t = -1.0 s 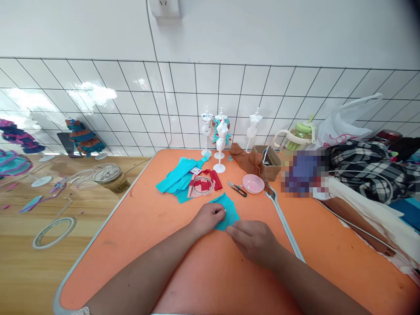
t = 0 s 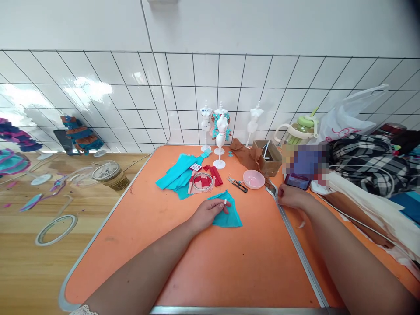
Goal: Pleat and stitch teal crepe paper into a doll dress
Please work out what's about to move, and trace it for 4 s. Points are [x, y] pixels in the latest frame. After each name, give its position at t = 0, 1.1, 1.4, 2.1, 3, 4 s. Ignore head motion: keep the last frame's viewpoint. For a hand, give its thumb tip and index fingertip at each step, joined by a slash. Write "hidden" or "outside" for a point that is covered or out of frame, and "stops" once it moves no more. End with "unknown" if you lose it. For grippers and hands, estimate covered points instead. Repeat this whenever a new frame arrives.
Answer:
left hand: [226, 204]/[231, 208] [229, 208]/[229, 217] stops

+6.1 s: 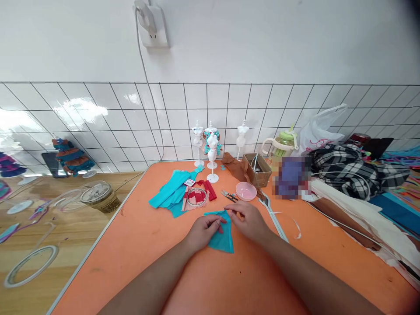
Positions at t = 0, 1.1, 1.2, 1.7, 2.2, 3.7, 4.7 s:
teal crepe paper piece: [222, 232] [222, 232] [222, 232] [222, 232] [214, 238] [217, 239] [220, 239]
small white tape piece: [221, 220] [222, 221] [222, 220] [215, 210] hidden hidden hidden
left hand: [221, 221]/[226, 226] [223, 226]/[226, 225] [221, 223]/[225, 222] [212, 214]/[218, 211] [219, 230]/[220, 229] stops
right hand: [231, 212]/[225, 209] [234, 213]/[230, 214] [239, 210]/[233, 205] [230, 230]/[228, 202] [226, 231]/[223, 208] [227, 228]/[223, 228] [229, 231]/[224, 229]

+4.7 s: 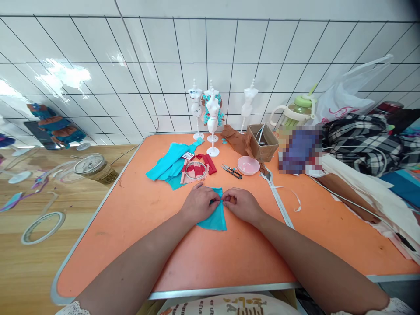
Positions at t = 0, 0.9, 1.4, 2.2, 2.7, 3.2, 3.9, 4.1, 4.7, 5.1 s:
teal crepe paper piece: [217, 211] [219, 211] [218, 211] [220, 209] [220, 207] [219, 209] [211, 208] [210, 208] [207, 206] [205, 205]
left hand: [218, 202]/[219, 203] [220, 201]/[220, 202] [220, 200]/[220, 201] [219, 200]/[220, 201] [220, 199]/[221, 200] [220, 199]/[220, 201] [211, 201]/[208, 200] [208, 201]/[206, 200] [205, 200]/[199, 196] [206, 193]/[201, 189]
right hand: [227, 203]/[222, 201] [226, 201]/[224, 200] [226, 201]/[223, 199] [226, 201]/[226, 199] [229, 199]/[227, 199] [226, 200]/[224, 201] [227, 199]/[228, 200] [226, 200]/[227, 200] [221, 201]/[228, 200] [226, 189]/[227, 190]

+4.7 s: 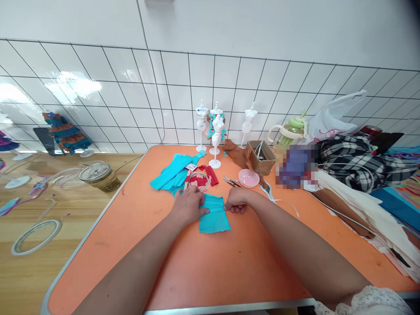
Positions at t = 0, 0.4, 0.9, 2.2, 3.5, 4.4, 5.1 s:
teal crepe paper piece: [215, 214] [214, 214] [223, 216] [222, 212] [225, 214] stops
left hand: [208, 211]/[202, 206] [209, 203]/[205, 199] [224, 214]/[224, 211] [219, 213]/[218, 212] [220, 214]/[218, 212] [225, 217]/[223, 214] [222, 214]/[221, 213]
right hand: [223, 212]/[230, 211] [229, 200]/[230, 201] [230, 197]/[223, 188] [233, 215]/[234, 214] [238, 213]/[238, 217] [237, 217]/[235, 213] [234, 218]/[234, 217]

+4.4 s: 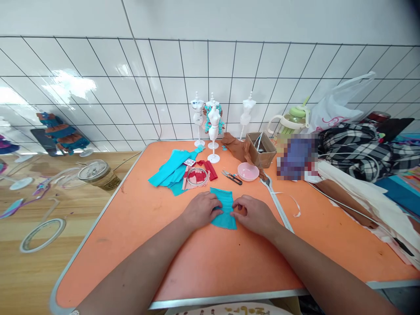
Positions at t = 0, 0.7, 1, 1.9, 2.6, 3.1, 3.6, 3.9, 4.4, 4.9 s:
long white tape strip: [292, 197] [292, 197] [292, 197] [292, 197] [293, 198] [294, 198] [291, 204] [235, 211] [269, 211] [296, 212]
left hand: [224, 212]/[222, 209] [220, 209]/[220, 208] [220, 209]/[220, 208] [214, 205]/[212, 205] [210, 203]/[208, 203] [210, 193]/[208, 195] [213, 196]/[211, 197] [223, 204]/[226, 198] [223, 204]/[225, 210] [220, 198]/[225, 190]
right hand: [235, 212]/[234, 208] [232, 212]/[233, 212] [234, 210]/[234, 209] [236, 211]/[237, 210] [246, 197]/[252, 201] [284, 191]/[282, 186] [270, 186]/[275, 194] [239, 205]/[241, 209] [227, 206]/[229, 213] [267, 188]/[264, 186]

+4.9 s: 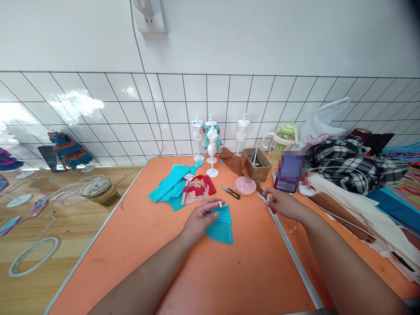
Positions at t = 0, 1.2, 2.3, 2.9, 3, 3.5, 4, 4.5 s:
small white tape piece: [220, 204] [225, 210] [227, 213] [223, 213] stops
left hand: [220, 213]/[224, 204] [226, 221]/[229, 210] [225, 216]/[228, 216] [222, 214]/[224, 217] [222, 214]/[225, 217] [224, 216]/[226, 223] stops
right hand: [265, 202]/[263, 199] [231, 211]/[228, 210] [230, 213]/[227, 214] [228, 216]/[221, 215] [228, 216]/[221, 215] [228, 217]/[223, 216] stops

